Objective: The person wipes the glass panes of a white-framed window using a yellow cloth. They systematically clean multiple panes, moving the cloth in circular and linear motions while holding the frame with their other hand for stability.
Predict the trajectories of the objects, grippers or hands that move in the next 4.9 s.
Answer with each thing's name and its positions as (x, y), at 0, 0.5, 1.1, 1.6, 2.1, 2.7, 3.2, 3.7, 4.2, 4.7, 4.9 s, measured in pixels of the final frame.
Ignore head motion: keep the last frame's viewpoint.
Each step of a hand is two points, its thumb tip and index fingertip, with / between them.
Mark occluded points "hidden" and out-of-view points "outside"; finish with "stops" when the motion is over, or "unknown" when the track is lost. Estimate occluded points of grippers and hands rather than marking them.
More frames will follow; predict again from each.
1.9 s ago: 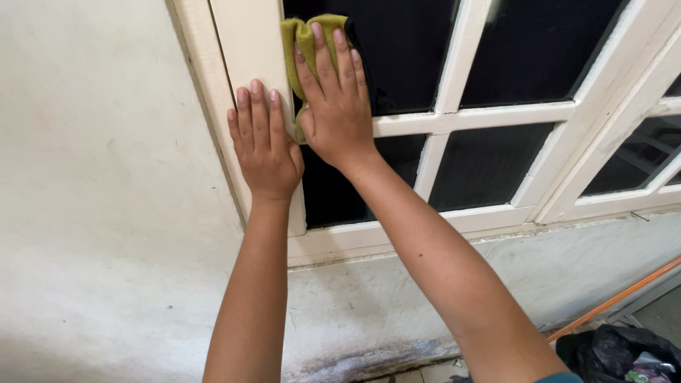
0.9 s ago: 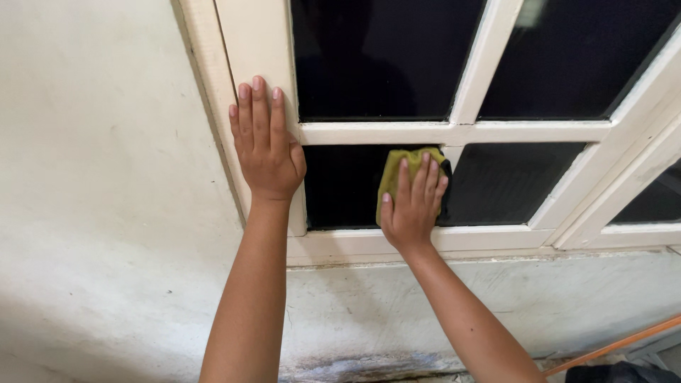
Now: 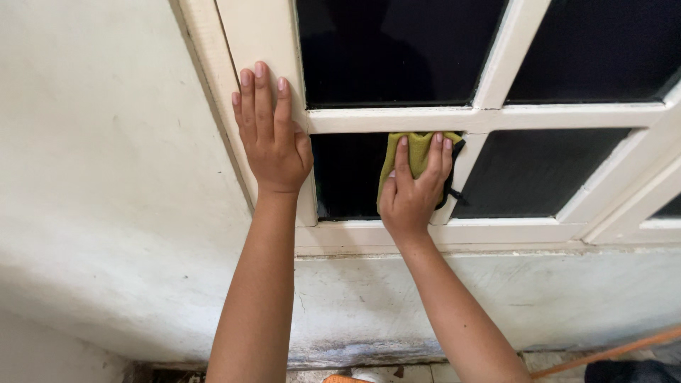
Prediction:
yellow cleaning cloth: (419, 165) (354, 154) (341, 188) (345, 199) (343, 205) (408, 227) (339, 228) (407, 224) (421, 158) (407, 208) (411, 206)
left hand: (279, 124)/(281, 77) (287, 137)/(282, 102) (286, 153)/(282, 121) (286, 152)/(287, 120) (286, 153)/(288, 122) (286, 155)/(289, 123) (285, 155)/(288, 124) stops
right hand: (398, 172)/(400, 139) (332, 158)/(326, 129) (322, 201)/(319, 174) (334, 212)/(328, 182) (322, 219)/(327, 194) (390, 233)/(405, 209) (321, 246)/(327, 215) (379, 234)/(405, 210) (385, 169)/(422, 139) (390, 210)/(401, 186) (384, 217)/(404, 193)

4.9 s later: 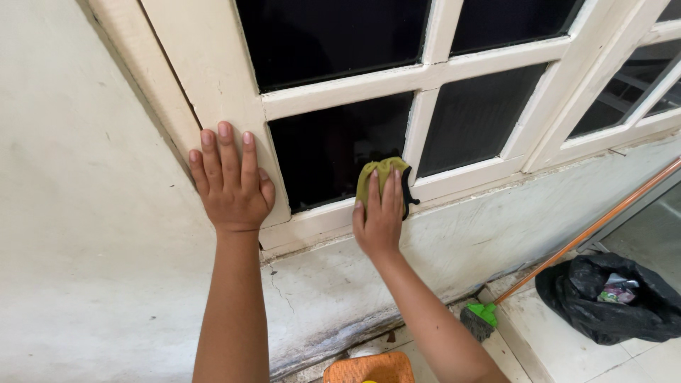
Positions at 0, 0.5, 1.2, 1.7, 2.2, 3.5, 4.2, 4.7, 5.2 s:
yellow cleaning cloth: (384, 185) (383, 142) (313, 148) (387, 135) (311, 146) (385, 194) (366, 152) (360, 177) (528, 113)
left hand: (250, 167)/(246, 131) (250, 168)/(246, 133) (254, 166)/(248, 131) (251, 166)/(251, 131) (259, 166)/(250, 131) (252, 167)/(250, 132) (253, 168)/(250, 133) (254, 170)/(246, 134) (275, 167)/(248, 139)
right hand: (361, 203)/(375, 174) (353, 149)/(372, 114) (286, 172)/(291, 129) (357, 139)/(366, 105) (280, 158)/(287, 120) (356, 207)/(373, 177) (338, 167)/(340, 139) (356, 190)/(345, 176) (503, 119)/(532, 92)

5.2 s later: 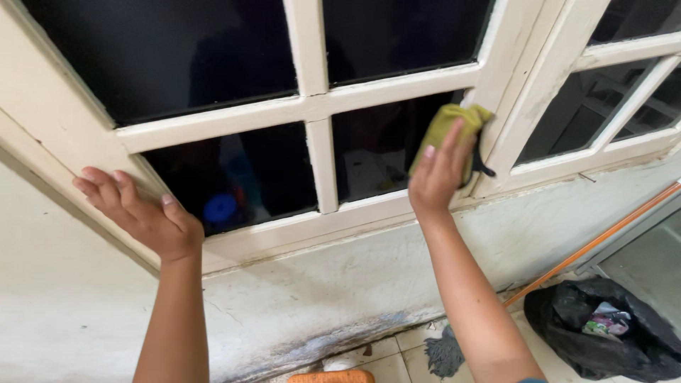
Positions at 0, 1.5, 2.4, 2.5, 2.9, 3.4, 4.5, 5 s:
yellow cleaning cloth: (450, 141) (447, 124) (365, 185) (367, 202) (378, 205) (429, 193) (405, 127) (431, 141)
left hand: (160, 197)/(120, 170) (169, 186)/(116, 169) (169, 187)/(114, 170) (170, 188)/(115, 173) (169, 190)/(115, 173) (172, 189)/(118, 171) stops
right hand: (426, 147)/(452, 119) (408, 124)/(440, 95) (336, 200)/(346, 175) (338, 218)/(346, 195) (361, 223)/(366, 201) (405, 208)/(423, 186) (378, 142)/(390, 108) (410, 153)/(427, 122)

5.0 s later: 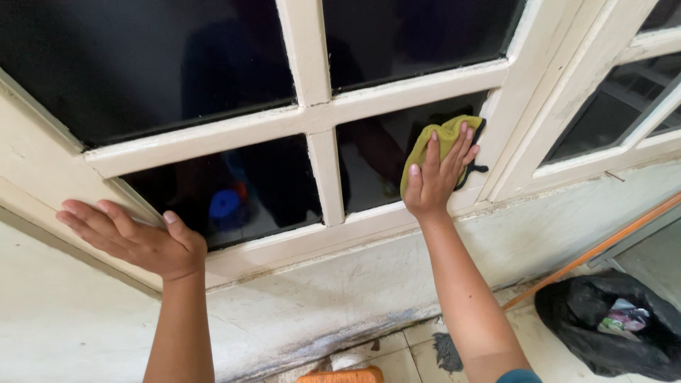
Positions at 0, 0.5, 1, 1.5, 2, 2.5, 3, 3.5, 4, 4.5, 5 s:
yellow cleaning cloth: (441, 151) (427, 189) (390, 206) (388, 216) (355, 224) (356, 156) (362, 211) (359, 158) (433, 137) (452, 142) (423, 207)
right hand: (417, 163)/(436, 130) (405, 193)/(440, 168) (383, 203)/(414, 182) (386, 218)/(405, 194) (350, 230)/(361, 206) (329, 176)/(341, 138) (333, 231)/(343, 205) (329, 167)/(337, 129) (420, 140)/(435, 107) (451, 143)/(488, 95) (430, 200)/(457, 177)

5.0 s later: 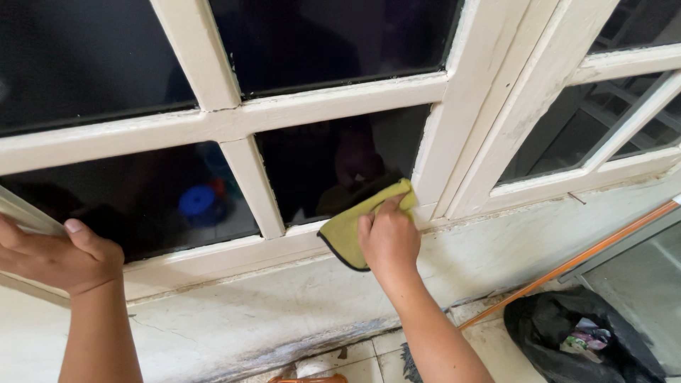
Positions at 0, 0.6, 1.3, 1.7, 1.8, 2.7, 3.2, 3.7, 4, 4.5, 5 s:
yellow cleaning cloth: (365, 221) (399, 204) (312, 188) (359, 152) (325, 155) (303, 175) (381, 154) (378, 174) (321, 212) (324, 201) (359, 183)
left hand: (71, 227)/(2, 213) (68, 224)/outside (65, 226)/outside (67, 222)/outside (67, 222)/outside (67, 220)/outside (65, 222)/outside (65, 226)/outside (74, 224)/outside (70, 224)/outside (64, 225)/outside
right hand: (372, 214)/(402, 192) (409, 213)/(416, 186) (302, 219)/(287, 194) (319, 180)/(339, 142) (294, 184)/(312, 144) (289, 203)/(286, 173) (347, 167)/(376, 133) (349, 167)/(376, 157) (334, 226)/(336, 216) (357, 191)/(357, 183) (351, 188)/(366, 187)

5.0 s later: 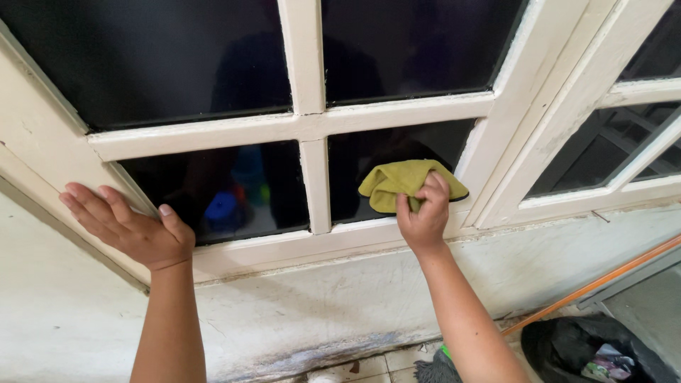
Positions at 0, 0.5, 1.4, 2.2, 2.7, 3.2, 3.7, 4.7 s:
yellow cleaning cloth: (411, 183) (409, 178) (391, 157) (354, 163) (425, 157) (364, 181) (242, 186) (242, 215)
left hand: (158, 206)/(103, 185) (161, 204)/(105, 184) (160, 203)/(102, 184) (157, 202)/(96, 183) (156, 205)/(98, 186) (152, 209)/(92, 189) (163, 216)/(121, 195) (157, 229)/(152, 202)
right hand: (401, 188)/(418, 186) (400, 189)/(387, 176) (360, 167)/(375, 141) (330, 190)/(335, 155) (393, 165)/(426, 136) (347, 209)/(360, 179) (205, 192)/(211, 172) (226, 235)/(225, 206)

